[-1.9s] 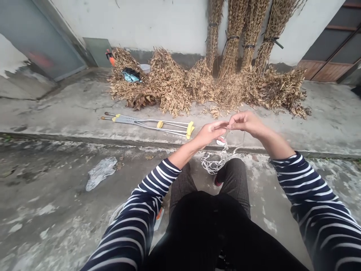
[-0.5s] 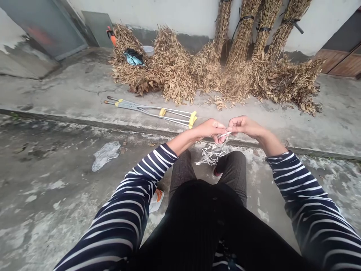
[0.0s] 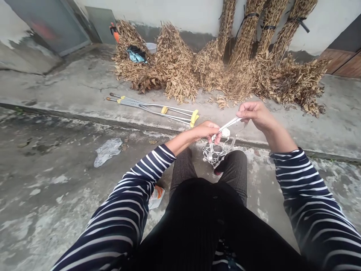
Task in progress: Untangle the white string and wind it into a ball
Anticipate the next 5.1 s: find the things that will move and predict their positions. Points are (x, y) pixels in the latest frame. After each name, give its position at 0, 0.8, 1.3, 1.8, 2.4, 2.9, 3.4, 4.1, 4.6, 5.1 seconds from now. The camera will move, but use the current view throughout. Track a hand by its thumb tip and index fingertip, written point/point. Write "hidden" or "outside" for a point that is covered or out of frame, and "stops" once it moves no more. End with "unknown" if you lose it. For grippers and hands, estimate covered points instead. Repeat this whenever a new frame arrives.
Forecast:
left hand: (221, 134)/(219, 138) (230, 131)/(231, 134) (229, 136)/(226, 139) (236, 122)/(235, 126) (228, 137)/(226, 139) (229, 125)/(228, 128) (230, 122)/(232, 123) (232, 124)/(232, 122) (224, 124)/(225, 123) (230, 125)/(233, 126)
right hand: (233, 113)/(242, 117) (226, 125)/(226, 131) (231, 111)/(238, 115) (237, 113)/(237, 108) (237, 120)/(244, 120) (232, 126)/(234, 125) (225, 126)/(225, 127) (223, 131)/(223, 130) (226, 133)/(223, 124) (228, 136)/(224, 124)

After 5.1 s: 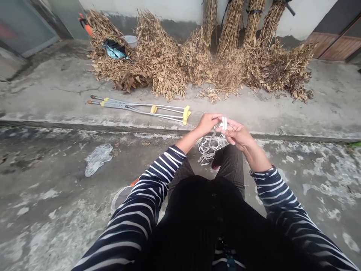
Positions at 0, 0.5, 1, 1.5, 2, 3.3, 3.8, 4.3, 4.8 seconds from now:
left hand: (223, 120)/(225, 120) (223, 122)/(221, 125) (222, 129)/(221, 132) (217, 117)/(217, 124) (213, 101)/(216, 104) (209, 116)/(206, 116) (223, 119)/(223, 122) (220, 136)/(219, 141) (218, 112)/(220, 118)
right hand: (220, 132)/(216, 119) (219, 127)/(217, 108) (221, 115)/(219, 99) (226, 122)/(218, 109) (220, 138)/(211, 125) (225, 130)/(216, 116) (221, 126)/(213, 112) (224, 117)/(222, 102) (223, 129)/(218, 120)

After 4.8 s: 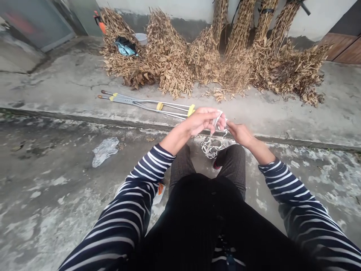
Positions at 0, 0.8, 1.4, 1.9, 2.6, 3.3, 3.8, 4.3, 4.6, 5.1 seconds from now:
left hand: (223, 112)/(224, 118) (204, 120)/(203, 120) (227, 128)/(226, 134) (221, 138)/(220, 144) (211, 99)/(214, 104) (224, 124)/(229, 119) (221, 141)/(219, 145) (216, 98)/(217, 99) (216, 113)/(215, 116) (227, 132)/(228, 129)
right hand: (227, 129)/(222, 120) (230, 131)/(222, 119) (225, 128)/(219, 114) (225, 126)/(222, 115) (218, 147)/(211, 133) (225, 128)/(219, 113) (225, 121)/(224, 108) (219, 142)/(213, 130) (220, 141)/(212, 128) (222, 130)/(217, 116)

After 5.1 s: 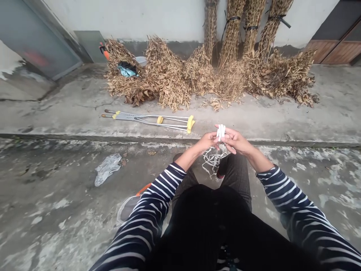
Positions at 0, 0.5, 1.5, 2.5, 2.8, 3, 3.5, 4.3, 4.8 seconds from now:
left hand: (225, 139)/(226, 136) (221, 157)/(219, 162) (208, 136)/(207, 135) (220, 131)/(219, 134) (220, 131)/(221, 132) (215, 129)/(221, 134) (221, 147)/(221, 153) (212, 128)/(210, 131) (218, 126)/(222, 124)
right hand: (220, 138)/(214, 124) (222, 133)/(220, 120) (219, 145)/(212, 132) (212, 138)/(207, 126) (214, 138)/(209, 124) (217, 134)/(214, 116) (224, 128)/(222, 115) (218, 144)/(211, 130) (217, 138)/(210, 123)

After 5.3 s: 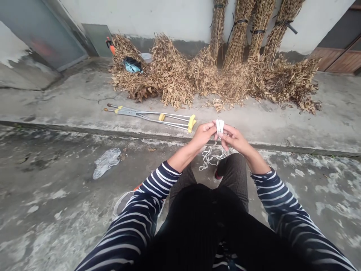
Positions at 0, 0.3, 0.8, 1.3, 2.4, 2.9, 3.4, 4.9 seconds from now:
left hand: (221, 125)/(217, 134) (224, 127)/(221, 129) (224, 125)/(223, 128) (223, 127)/(225, 125) (223, 129)/(231, 119) (221, 121)/(223, 117) (219, 119)/(223, 119) (220, 135)/(221, 143)
right hand: (218, 134)/(211, 122) (218, 133)/(210, 122) (217, 133)/(211, 120) (217, 139)/(213, 118) (225, 133)/(215, 129) (227, 127)/(227, 126) (223, 125)/(227, 126) (223, 125)/(223, 125)

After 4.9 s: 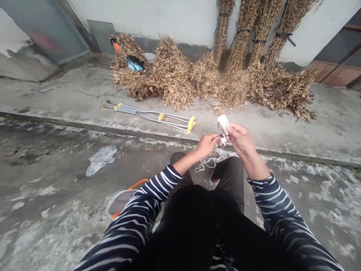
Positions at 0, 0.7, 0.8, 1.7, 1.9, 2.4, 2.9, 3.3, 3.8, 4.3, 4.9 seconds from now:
left hand: (220, 138)/(220, 145) (218, 138)/(218, 145) (219, 141)/(218, 149) (213, 155)/(210, 161) (211, 155)/(207, 162) (219, 109)/(215, 118) (216, 136)/(213, 138) (228, 137)/(228, 132) (231, 136)/(229, 141) (222, 118)/(219, 125) (225, 134)/(226, 127)
right hand: (224, 127)/(223, 128) (222, 125)/(221, 124) (222, 124)/(222, 123) (228, 123)/(228, 122) (231, 123)/(229, 122) (224, 136)/(220, 136) (225, 135)/(226, 129) (225, 128)/(224, 127) (236, 122)/(234, 123) (226, 139)/(224, 139) (225, 128)/(226, 124)

